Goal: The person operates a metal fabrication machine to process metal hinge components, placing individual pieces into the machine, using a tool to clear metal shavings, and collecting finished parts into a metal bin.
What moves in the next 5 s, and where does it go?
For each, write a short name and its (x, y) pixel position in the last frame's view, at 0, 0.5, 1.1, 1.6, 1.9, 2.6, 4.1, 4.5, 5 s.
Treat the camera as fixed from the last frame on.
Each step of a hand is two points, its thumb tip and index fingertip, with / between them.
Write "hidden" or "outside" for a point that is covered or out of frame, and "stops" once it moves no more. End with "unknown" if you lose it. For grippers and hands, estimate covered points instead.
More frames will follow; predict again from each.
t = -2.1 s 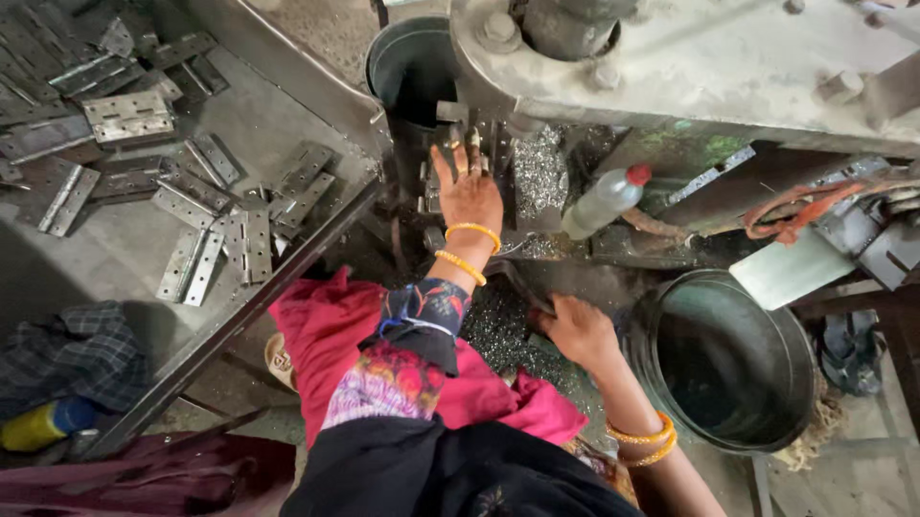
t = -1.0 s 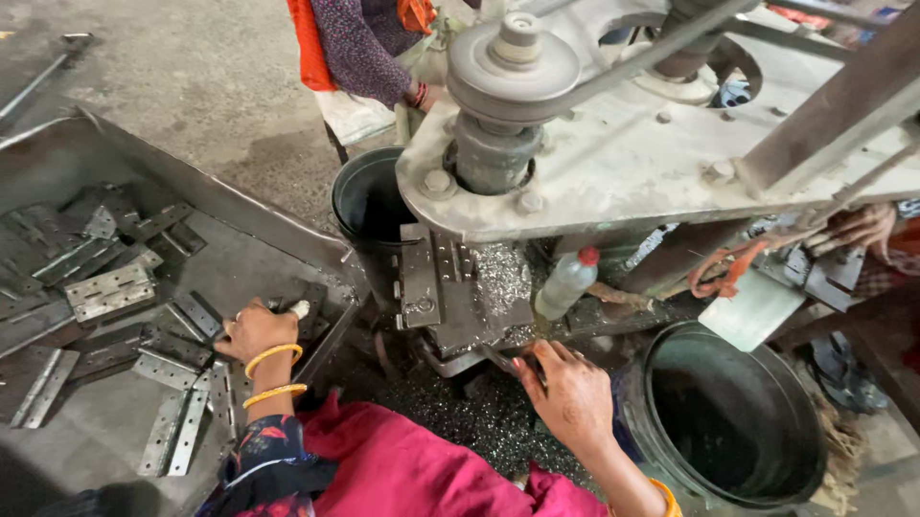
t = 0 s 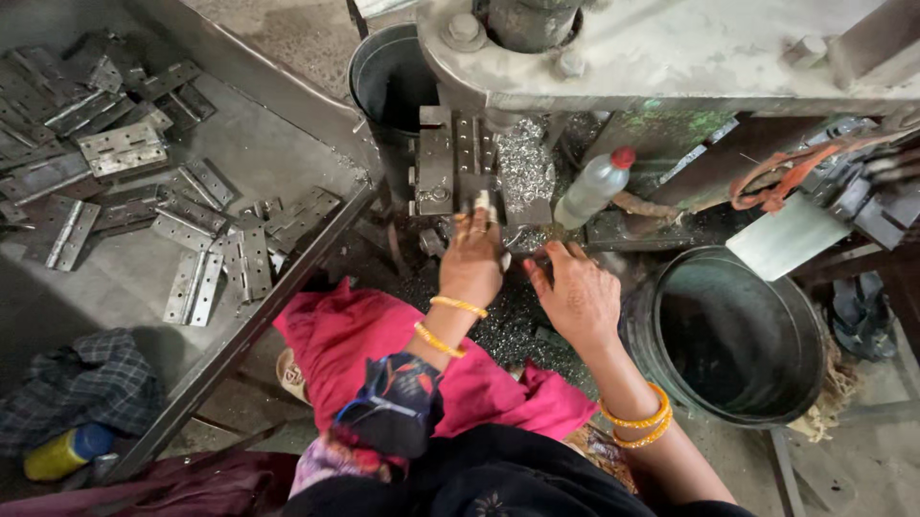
bent metal lever handle: (523, 258) (526, 282) (522, 263) (527, 301) (521, 288) (523, 286) (517, 276) (524, 271) (521, 299)
steel butt hinge: (479, 201) (473, 180) (470, 179) (471, 167) (472, 154) (461, 144) (481, 148) (475, 182) (467, 165)
left hand: (497, 251)/(489, 221) (479, 213)/(472, 192) (486, 220)/(477, 203) (488, 211)/(472, 188) (487, 196)/(473, 173) (471, 182)/(466, 167) (497, 193)/(492, 182) (475, 222)/(469, 211) (487, 201)/(468, 183)
right hand: (528, 261)/(550, 252) (530, 312)/(555, 281) (517, 283)/(548, 267) (536, 329)/(553, 320) (541, 314)/(554, 302) (537, 318)/(552, 302) (528, 305)/(550, 279) (531, 303)/(550, 268) (530, 329)/(547, 316)

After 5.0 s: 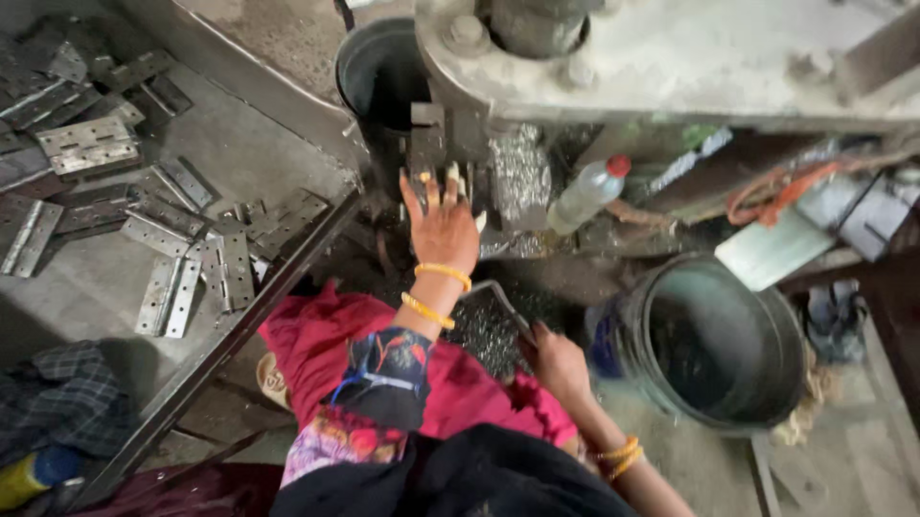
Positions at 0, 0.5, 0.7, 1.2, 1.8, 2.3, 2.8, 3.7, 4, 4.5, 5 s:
bent metal lever handle: (512, 313) (513, 315) (512, 298) (508, 313) (508, 289) (510, 297) (516, 300) (518, 311) (516, 293) stops
steel butt hinge: (454, 187) (453, 180) (451, 176) (438, 168) (282, 212) (254, 233) stops
steel butt hinge: (290, 220) (290, 220) (290, 220) (290, 220) (256, 239) (233, 252) (500, 291) (501, 248) (474, 203) (465, 203) (464, 201)
left hand: (478, 215)/(458, 196) (469, 212)/(464, 191) (463, 205)/(457, 188) (462, 191)/(453, 179) (352, 210)/(335, 183) (287, 243)/(246, 238) (454, 281)/(449, 263) (485, 274)/(494, 239) (484, 240)/(466, 209) (474, 239)/(452, 218) (475, 239)/(450, 215)
right hand: (522, 344)/(538, 330) (520, 344)/(537, 331) (524, 337)/(541, 319) (519, 343)/(534, 334) (523, 324)/(543, 314) (518, 315)/(541, 304) (520, 317)/(532, 286) (538, 301)/(567, 266) (524, 318)/(550, 285) (511, 315)/(535, 289) (517, 328)/(540, 288)

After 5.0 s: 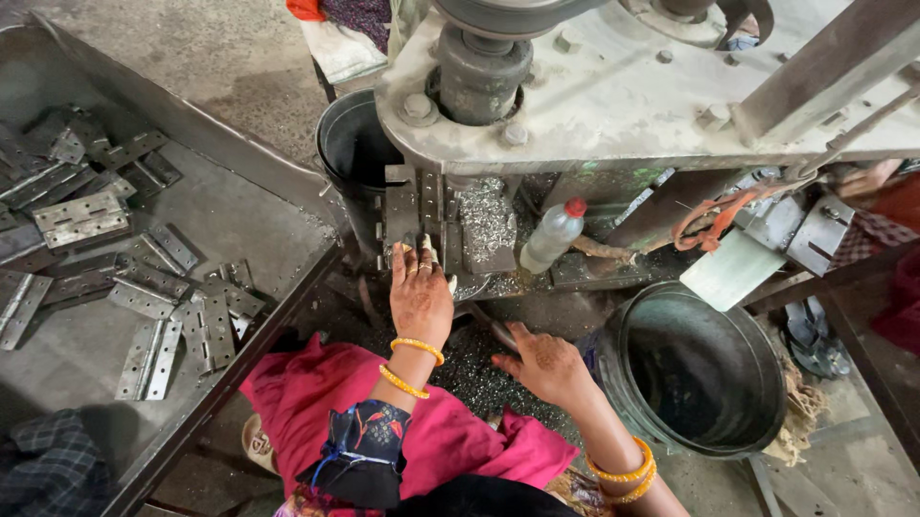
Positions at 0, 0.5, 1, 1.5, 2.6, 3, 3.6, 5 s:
bent metal lever handle: (493, 326) (492, 325) (494, 326) (488, 324) (489, 336) (488, 335) (492, 353) (482, 349)
steel butt hinge: (433, 241) (433, 242) (432, 240) (435, 232) (430, 216) (428, 212) (440, 266) (436, 249)
left hand: (452, 277)/(427, 255) (453, 277)/(428, 256) (453, 275)/(427, 256) (451, 261)/(428, 236) (439, 243)/(433, 222) (436, 233)/(431, 208) (451, 294)/(441, 269) (449, 278)/(441, 260)
right hand: (497, 362)/(517, 321) (493, 353)/(514, 322) (494, 352)/(515, 322) (499, 351)/(515, 321) (510, 368)/(523, 348) (512, 367)/(523, 347) (516, 365)/(531, 342) (507, 360)/(525, 327)

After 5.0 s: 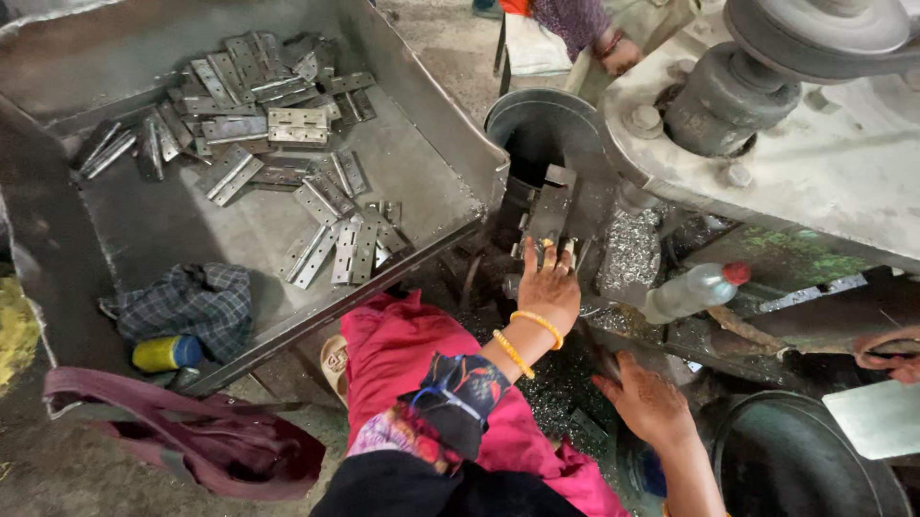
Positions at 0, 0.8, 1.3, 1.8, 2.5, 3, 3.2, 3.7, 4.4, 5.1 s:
bent metal lever handle: (598, 356) (615, 335) (615, 338) (594, 351) (594, 344) (597, 372) (621, 393) (621, 393) (611, 342) (608, 328)
steel butt hinge: (568, 251) (564, 246) (573, 236) (571, 224) (567, 213) (530, 235) (343, 242) (385, 224) stops
steel butt hinge: (355, 251) (355, 251) (355, 251) (355, 251) (355, 251) (355, 251) (349, 249) (335, 245) (340, 244) (569, 246)
left hand: (572, 283)/(568, 264) (574, 272)/(569, 244) (573, 264)/(571, 249) (581, 258)/(573, 242) (574, 239)/(574, 220) (528, 259)/(534, 228) (387, 268)/(369, 236) (369, 263)/(331, 235) (350, 274)/(345, 250) (583, 285)/(576, 255)
right hand: (597, 382)/(625, 359) (591, 368)/(623, 344) (597, 377)/(626, 358) (594, 388)/(613, 379) (594, 391)/(613, 378) (602, 395)/(621, 381) (663, 380)/(677, 340) outside/(580, 460) (623, 362)/(642, 337) (626, 360)/(646, 344)

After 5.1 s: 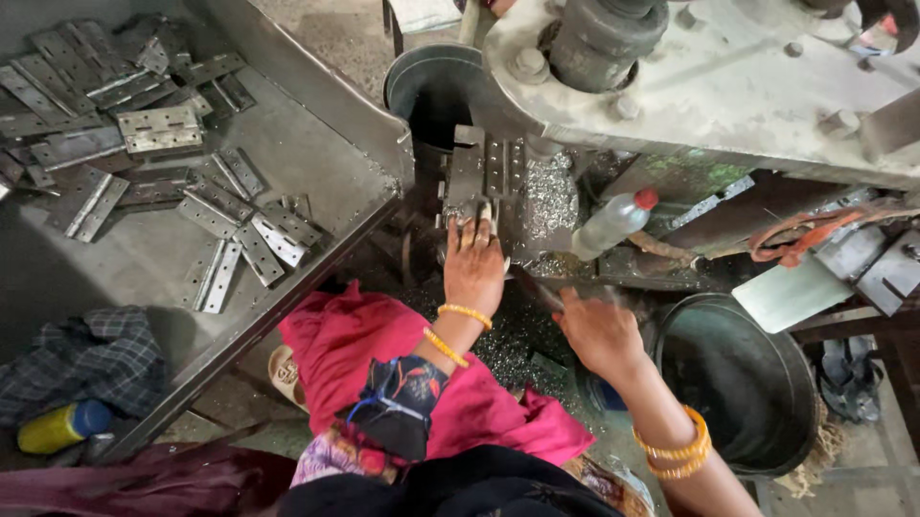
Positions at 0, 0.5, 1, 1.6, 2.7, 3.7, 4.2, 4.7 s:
bent metal lever handle: (536, 290) (527, 327) (529, 326) (525, 309) (527, 325) (530, 318) (524, 308) (522, 318)
steel butt hinge: (482, 218) (486, 207) (486, 191) (482, 172) (514, 237) (504, 219) (499, 203) (499, 184)
left hand: (504, 253)/(491, 225) (507, 237)/(491, 209) (497, 223)/(489, 204) (489, 204)/(486, 187) (510, 251)/(496, 243) (493, 237)/(479, 223) (488, 232)/(485, 220) (486, 214)/(480, 201)
right hand: (559, 315)/(574, 295) (542, 365)/(552, 357) (540, 359)/(555, 353) (547, 354)/(558, 336) (530, 357)/(551, 330) (532, 352)/(555, 324) stops

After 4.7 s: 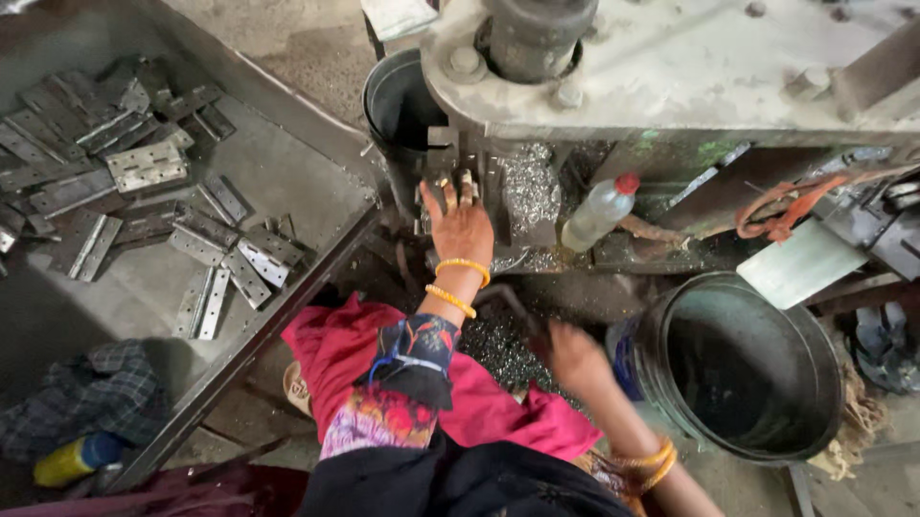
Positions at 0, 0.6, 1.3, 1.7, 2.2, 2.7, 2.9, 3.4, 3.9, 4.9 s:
bent metal lever handle: (520, 312) (527, 329) (528, 295) (523, 299) (522, 301) (523, 300) (526, 299) (526, 295) (532, 304) (528, 331)
steel butt hinge: (464, 180) (453, 194) (194, 316) stops
steel butt hinge: (253, 274) (253, 274) (250, 276) (249, 277) (243, 278) (250, 268) (250, 263) (472, 209) (477, 212) (469, 190)
left hand: (475, 210)/(469, 197) (482, 204)/(475, 184) (319, 263)/(264, 248) (285, 279)/(252, 257) (282, 284)/(253, 257) (281, 282)/(269, 276) (270, 271)/(255, 268) (476, 235)/(476, 207) (496, 233)/(482, 216) (484, 211)/(478, 196)
right hand: (538, 339)/(553, 322) (539, 365)/(553, 358) (549, 311)/(566, 312) (541, 317)/(556, 314) (542, 319)/(557, 315) (540, 317)/(555, 314) (541, 317)/(556, 313) (533, 322)/(553, 297) (537, 341)/(558, 312) (538, 355)/(556, 348)

